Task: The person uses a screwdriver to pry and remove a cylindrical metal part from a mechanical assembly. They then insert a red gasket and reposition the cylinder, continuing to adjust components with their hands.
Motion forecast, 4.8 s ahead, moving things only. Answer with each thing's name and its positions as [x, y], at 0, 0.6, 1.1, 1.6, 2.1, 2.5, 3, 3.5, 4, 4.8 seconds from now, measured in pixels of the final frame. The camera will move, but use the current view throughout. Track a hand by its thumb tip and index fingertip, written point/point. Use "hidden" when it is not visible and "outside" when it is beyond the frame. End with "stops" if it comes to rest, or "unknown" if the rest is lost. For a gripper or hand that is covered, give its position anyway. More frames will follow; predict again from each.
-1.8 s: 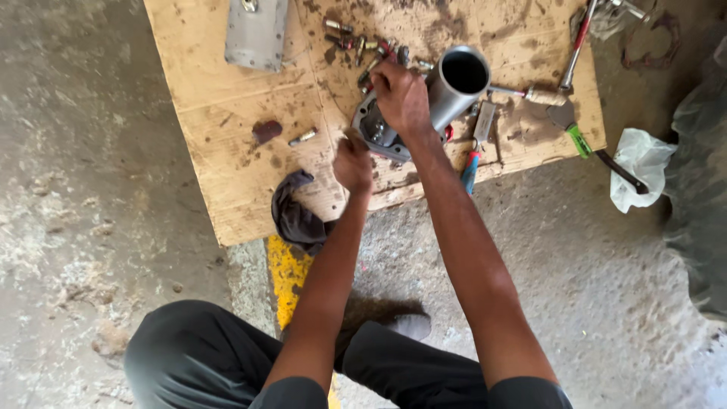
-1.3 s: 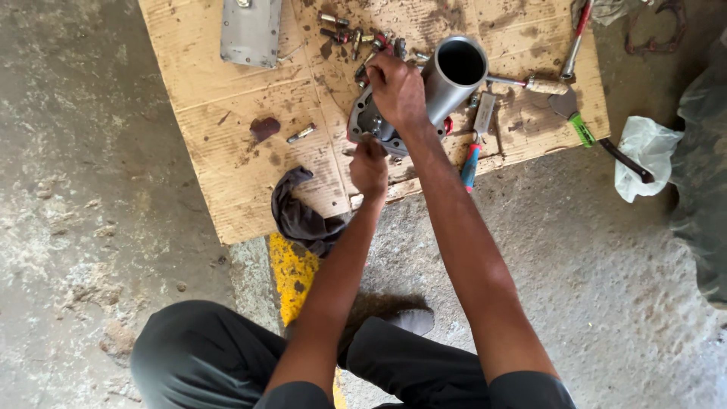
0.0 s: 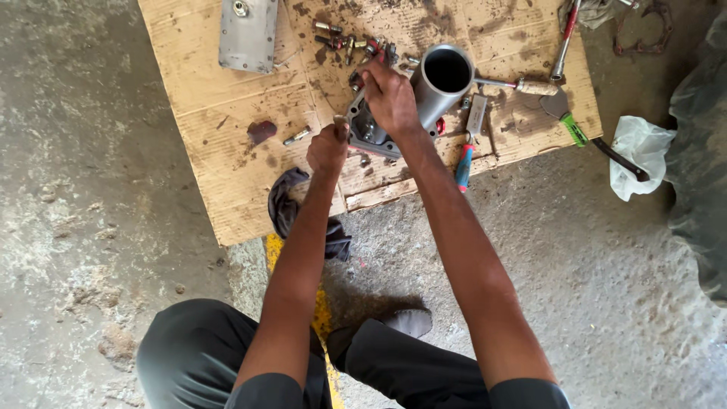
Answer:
steel cylinder assembly with red base: [413, 105] [399, 123] [377, 103] stops
small flat gray scraper blade: [342, 124] [340, 143] [335, 152] [333, 137] [331, 124] [329, 130] [327, 124] [326, 127] [327, 139] [333, 149]
left hand: [349, 120]/[340, 131] [347, 139]/[340, 149] [337, 138]/[335, 148] [338, 128]/[333, 142] [336, 120]/[334, 137] [337, 122]/[332, 137] [334, 113]/[331, 128] [334, 116]/[332, 134] [333, 125]/[331, 142] [339, 137]/[333, 154]
right hand: [368, 72]/[362, 70] [357, 134]/[350, 129] [329, 108]/[325, 105] stops

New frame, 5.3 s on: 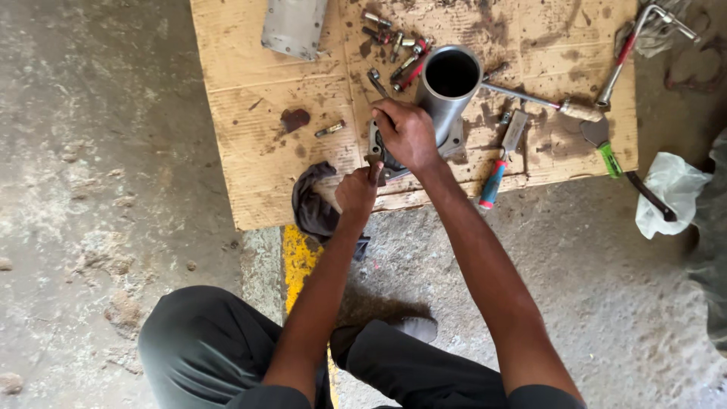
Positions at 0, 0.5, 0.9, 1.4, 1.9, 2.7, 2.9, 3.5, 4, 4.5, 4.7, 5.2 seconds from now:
small flat gray scraper blade: [375, 166] [372, 154] [368, 143] [370, 143] [369, 139] [365, 141] [376, 167] [365, 141] [366, 140] [368, 139] [371, 151] [367, 139]
left hand: [381, 156]/[373, 172] [381, 151]/[370, 164] [381, 141]/[362, 146] [379, 138]/[369, 136] [379, 138]/[364, 134] [376, 141]/[358, 133] [381, 162]/[368, 150] [375, 132]/[367, 135] [375, 120]/[354, 127] [378, 131]/[361, 139] [380, 149]/[360, 153] [378, 137]/[358, 136]

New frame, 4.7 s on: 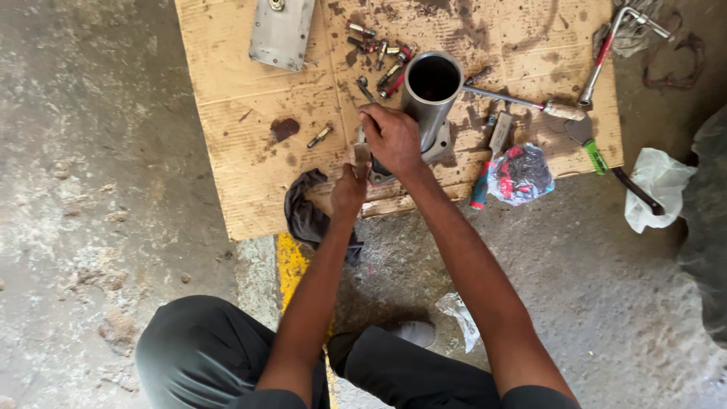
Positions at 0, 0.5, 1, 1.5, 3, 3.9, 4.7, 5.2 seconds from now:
steel cylinder assembly with red base: [417, 119] [419, 121] [423, 126] [431, 152] [381, 126] [395, 160] [402, 144] [410, 128]
small flat gray scraper blade: [361, 156] [357, 143] [359, 138] hidden hidden hidden hidden hidden
left hand: [370, 153]/[351, 158] [368, 141]/[349, 141] [370, 133]/[352, 135] [385, 126]/[373, 120] [353, 149]/[354, 144] [361, 152]/[359, 149] [378, 160]/[364, 147] [374, 155]/[366, 150]
right hand: [362, 115]/[363, 110] [365, 115]/[364, 111] [368, 119]/[366, 114] [396, 175]/[389, 172] [390, 71]/[371, 46] [390, 109]/[371, 87] [336, 153]/[335, 143] [362, 138]/[374, 130]

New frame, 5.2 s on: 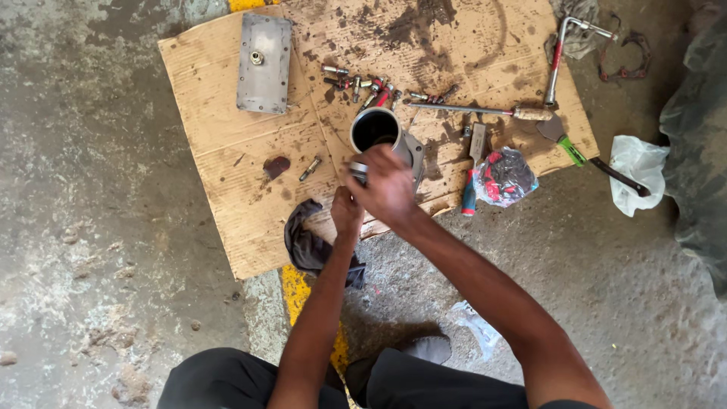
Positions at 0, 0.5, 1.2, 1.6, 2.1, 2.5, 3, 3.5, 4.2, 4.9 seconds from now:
steel cylinder assembly with red base: [387, 150] [388, 170] [407, 168] [441, 166] [469, 189] [486, 190] [483, 193] [479, 199] [466, 190] [469, 193]
left hand: [362, 181]/[354, 178] [357, 175]/[356, 173] [403, 88]/[416, 81] [501, 131]/[502, 124] [450, 165]/[451, 164] [495, 165]/[497, 166] [510, 186]/[520, 177] [438, 182]/[446, 166] [428, 180]/[437, 163] [424, 178]/[433, 163]
right hand: [346, 165]/[356, 156] [405, 174]/[392, 151] [440, 178]/[438, 143] [511, 172]/[537, 141] [514, 179]/[514, 171] [515, 208]/[533, 172] [569, 209]/[567, 186] [570, 199]/[566, 190] [490, 198]/[501, 188] [513, 198]/[517, 198]

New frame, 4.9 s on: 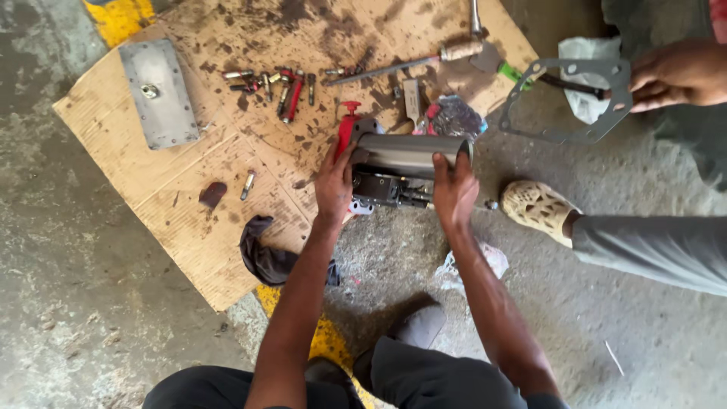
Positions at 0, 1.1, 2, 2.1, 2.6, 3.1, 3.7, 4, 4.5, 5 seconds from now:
steel cylinder assembly with red base: [398, 165] [337, 135] [340, 138] [339, 135] [338, 134] stops
small flat gray scraper blade: hidden [324, 171] [326, 170] [326, 170] [327, 170] [320, 156] [310, 138] [306, 139] [321, 156] [310, 138]
left hand: [350, 162]/[352, 144] [328, 172]/[320, 175] [322, 187]/[327, 161] [315, 179]/[317, 154] [320, 181]/[330, 166] [316, 175]/[325, 165] [303, 165]/[316, 161] [307, 165]/[321, 162] [306, 163]/[317, 159] [307, 166]/[313, 146]
right hand: [440, 157]/[447, 155] [317, 94]/[335, 93] [324, 86]/[335, 87] [326, 84]/[337, 86] [325, 85]/[338, 88] [328, 83]/[337, 83] [326, 85]/[334, 85] [328, 82]/[334, 80] stops

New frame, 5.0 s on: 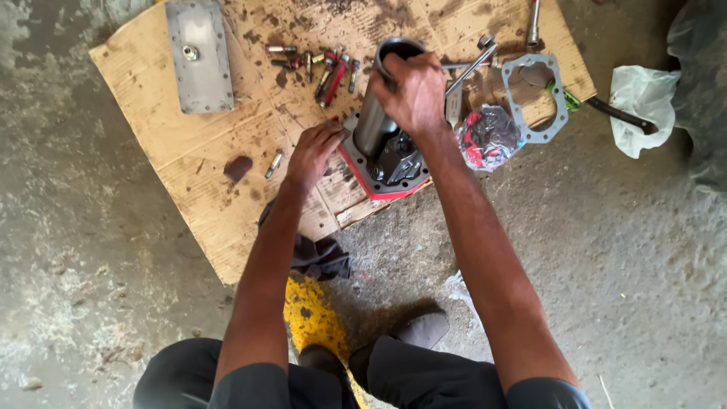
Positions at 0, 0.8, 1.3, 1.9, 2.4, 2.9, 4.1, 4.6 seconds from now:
left hand: [337, 157]/[347, 139] [336, 155]/[351, 144] [336, 151]/[348, 144] [343, 161]/[354, 152] [339, 150]/[348, 126] [341, 174]/[358, 152] [367, 184]/[376, 181] [363, 178]/[370, 176]

